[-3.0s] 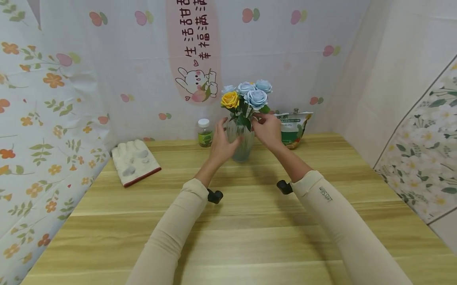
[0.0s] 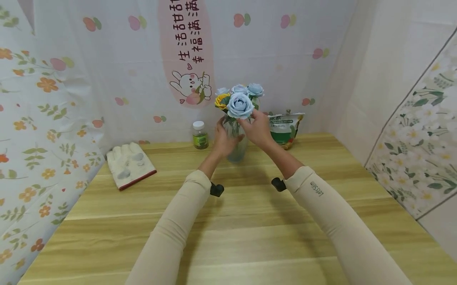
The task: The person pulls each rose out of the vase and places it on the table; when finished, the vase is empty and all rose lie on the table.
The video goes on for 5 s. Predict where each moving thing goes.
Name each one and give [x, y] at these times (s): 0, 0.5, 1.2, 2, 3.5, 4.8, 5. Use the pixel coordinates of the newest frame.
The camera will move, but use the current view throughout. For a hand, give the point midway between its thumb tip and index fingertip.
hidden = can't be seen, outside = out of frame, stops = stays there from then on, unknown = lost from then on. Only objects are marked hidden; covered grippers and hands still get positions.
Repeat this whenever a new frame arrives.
light blue rose: [240, 105] [253, 105] [268, 95] [289, 79] [260, 146] [265, 162] [264, 163]
right hand: [241, 114] [244, 115] [251, 109] [258, 129] [276, 182] [279, 189] [279, 189]

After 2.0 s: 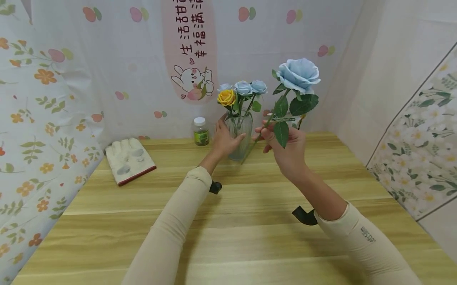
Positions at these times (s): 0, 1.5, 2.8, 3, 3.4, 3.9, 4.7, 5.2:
light blue rose: [298, 77] [264, 145] [268, 160] stops
right hand: [263, 127] [278, 181] [281, 188] [281, 188] [282, 188] [285, 186] [285, 172] [274, 163]

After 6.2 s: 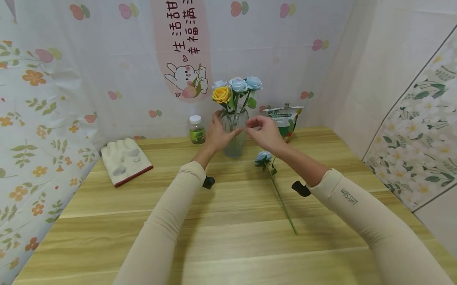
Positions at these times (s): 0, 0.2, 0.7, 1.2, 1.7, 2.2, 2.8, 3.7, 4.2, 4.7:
light blue rose: [238, 85] [238, 85] [238, 85] [241, 87] [234, 89] [233, 92] [241, 85] [238, 82] [246, 81] [250, 81]
right hand: [248, 126] [245, 118] [239, 110] [237, 109] [236, 110] [236, 111] [238, 105] [237, 107] [240, 106] [241, 107]

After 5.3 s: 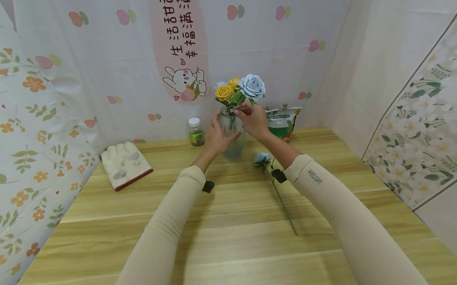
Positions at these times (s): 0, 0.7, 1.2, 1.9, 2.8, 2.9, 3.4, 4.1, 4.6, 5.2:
light blue rose: [251, 86] [258, 80] [263, 83] [272, 78] [284, 82] [287, 82] [305, 57] [288, 93] [285, 116] [284, 132]
right hand: [237, 111] [238, 108] [241, 107] [246, 101] [255, 101] [256, 102] [267, 111] [288, 146] [295, 160] [302, 170]

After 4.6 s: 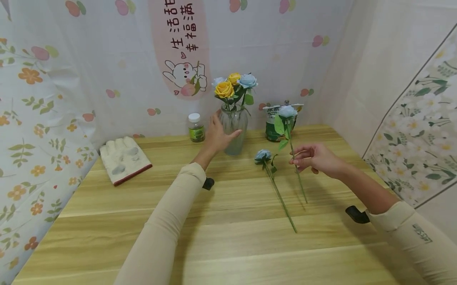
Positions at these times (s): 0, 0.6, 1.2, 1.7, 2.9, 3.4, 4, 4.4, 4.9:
light blue rose: [287, 112] [285, 129] [285, 141] [283, 148] [284, 150] hidden hidden hidden hidden
right hand: [296, 158] [303, 167] [307, 175] [305, 179] [284, 165] [271, 159] [266, 155] [261, 150] [252, 135]

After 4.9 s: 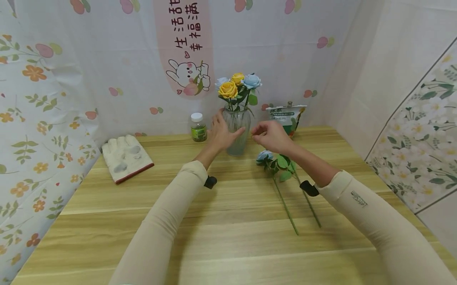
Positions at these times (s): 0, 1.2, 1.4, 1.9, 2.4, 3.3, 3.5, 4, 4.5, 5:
right hand: [255, 136] [239, 114] [239, 113] [242, 107] [237, 107] [231, 105] [230, 105] [232, 104] [235, 99] [234, 104]

